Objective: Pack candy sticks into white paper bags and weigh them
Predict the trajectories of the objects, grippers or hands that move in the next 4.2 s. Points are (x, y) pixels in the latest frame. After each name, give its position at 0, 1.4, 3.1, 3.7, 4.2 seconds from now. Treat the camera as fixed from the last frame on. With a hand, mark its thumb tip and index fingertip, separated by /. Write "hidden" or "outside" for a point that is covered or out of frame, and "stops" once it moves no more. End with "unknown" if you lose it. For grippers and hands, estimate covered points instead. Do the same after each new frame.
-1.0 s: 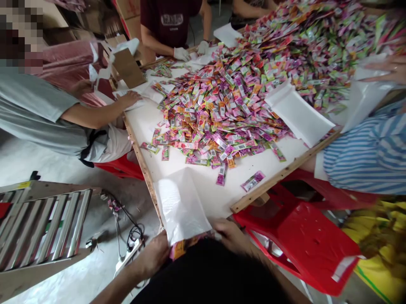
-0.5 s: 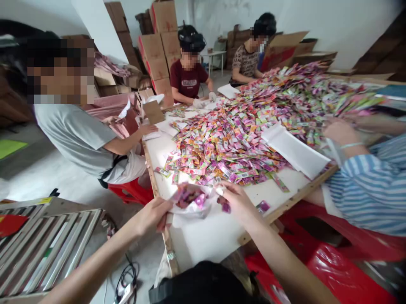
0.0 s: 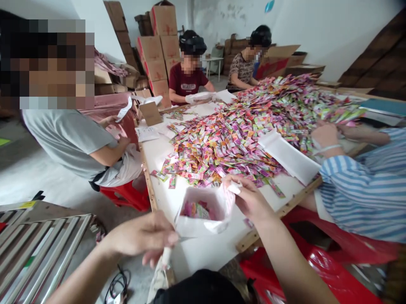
white paper bag: (203, 215) (211, 215) (209, 214) (208, 234) (209, 236)
left hand: (178, 218)/(168, 245) (194, 195)/(194, 199) (199, 200)/(199, 202) (195, 214)/(197, 209) (189, 213)/(198, 213)
right hand: (221, 189)/(224, 195) (234, 195)/(233, 194) (250, 249)/(253, 249) (220, 210)/(218, 202) (231, 210)/(230, 212)

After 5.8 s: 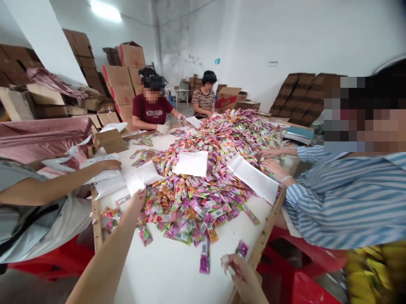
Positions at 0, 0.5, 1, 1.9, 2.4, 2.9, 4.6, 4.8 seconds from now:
white paper bag: (192, 163) (189, 170) (178, 150) (117, 174) stops
bunch of purple candy sticks: hidden hidden hidden hidden (152, 176) (172, 175) (162, 159) (149, 153)
bunch of orange candy sticks: hidden hidden hidden hidden (207, 173) (199, 177) (203, 164) (212, 160)
right hand: (229, 275)/(226, 272) (199, 179)/(205, 172) (187, 164)/(192, 156) (189, 180)/(195, 178) (204, 176)/(202, 174) (196, 179)/(198, 176) (197, 166)/(198, 163) (204, 159)/(206, 157)

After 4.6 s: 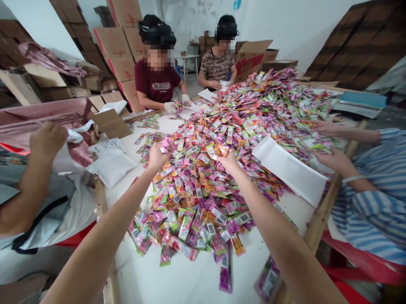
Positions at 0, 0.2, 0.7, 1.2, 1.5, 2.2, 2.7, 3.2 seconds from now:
bunch of purple candy sticks: (166, 146) (147, 140) (173, 165) (160, 170) (151, 174) (151, 180) (146, 184) (147, 213)
bunch of orange candy sticks: (219, 152) (233, 147) (199, 161) (216, 172) (222, 176) (223, 170) (196, 170) (200, 190)
left hand: (171, 152)/(169, 153) (161, 146)/(158, 147) (177, 173)/(174, 175) unknown
right hand: (211, 155)/(213, 150) (222, 146)/(224, 143) (196, 170)/(196, 163) (210, 182)/(209, 177) (216, 186)/(214, 178) (215, 178)/(217, 173) (198, 178)/(198, 171) (204, 193)/(203, 186)

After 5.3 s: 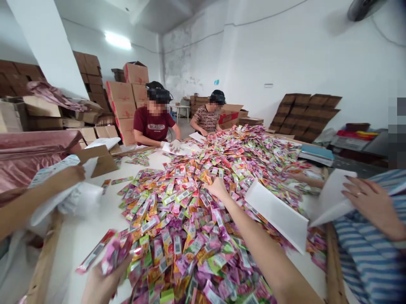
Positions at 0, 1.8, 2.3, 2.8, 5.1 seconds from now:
bunch of purple candy sticks: hidden (172, 197) (163, 218) (148, 251) hidden
bunch of orange candy sticks: (207, 179) (203, 182) (207, 236) (224, 198) outside
right hand: (206, 185)/(206, 181) (201, 193)/(200, 187) (210, 240)/(206, 233) (232, 199)/(228, 197) outside

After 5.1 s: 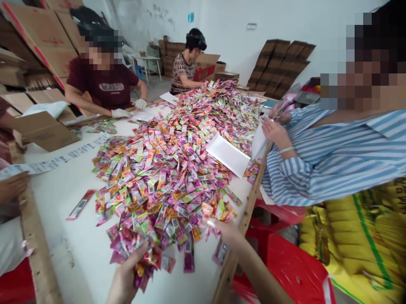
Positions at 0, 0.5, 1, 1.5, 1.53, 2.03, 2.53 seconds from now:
bunch of purple candy sticks: hidden (140, 286) (173, 236) (117, 263) (111, 266) outside (145, 280)
bunch of orange candy sticks: (217, 214) (228, 224) (212, 211) (208, 210) (207, 211) (218, 207) (218, 225)
right hand: (204, 220)/(204, 218) (223, 230)/(222, 220) (211, 217)/(210, 212) (209, 214)/(207, 208) (209, 215)/(206, 207) (213, 212)/(213, 206) (205, 241)/(206, 237)

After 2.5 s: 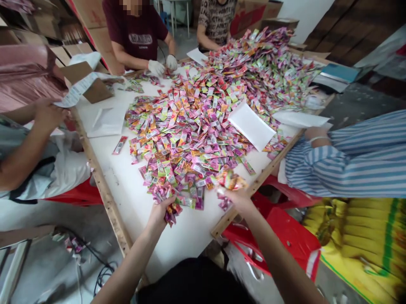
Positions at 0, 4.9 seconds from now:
white paper bag: (252, 126) (148, 200)
bunch of orange candy sticks: (228, 182) (207, 207)
left hand: (177, 198)/(175, 204) (170, 212)/(173, 199)
right hand: (215, 190)/(216, 189) (202, 215)/(207, 194)

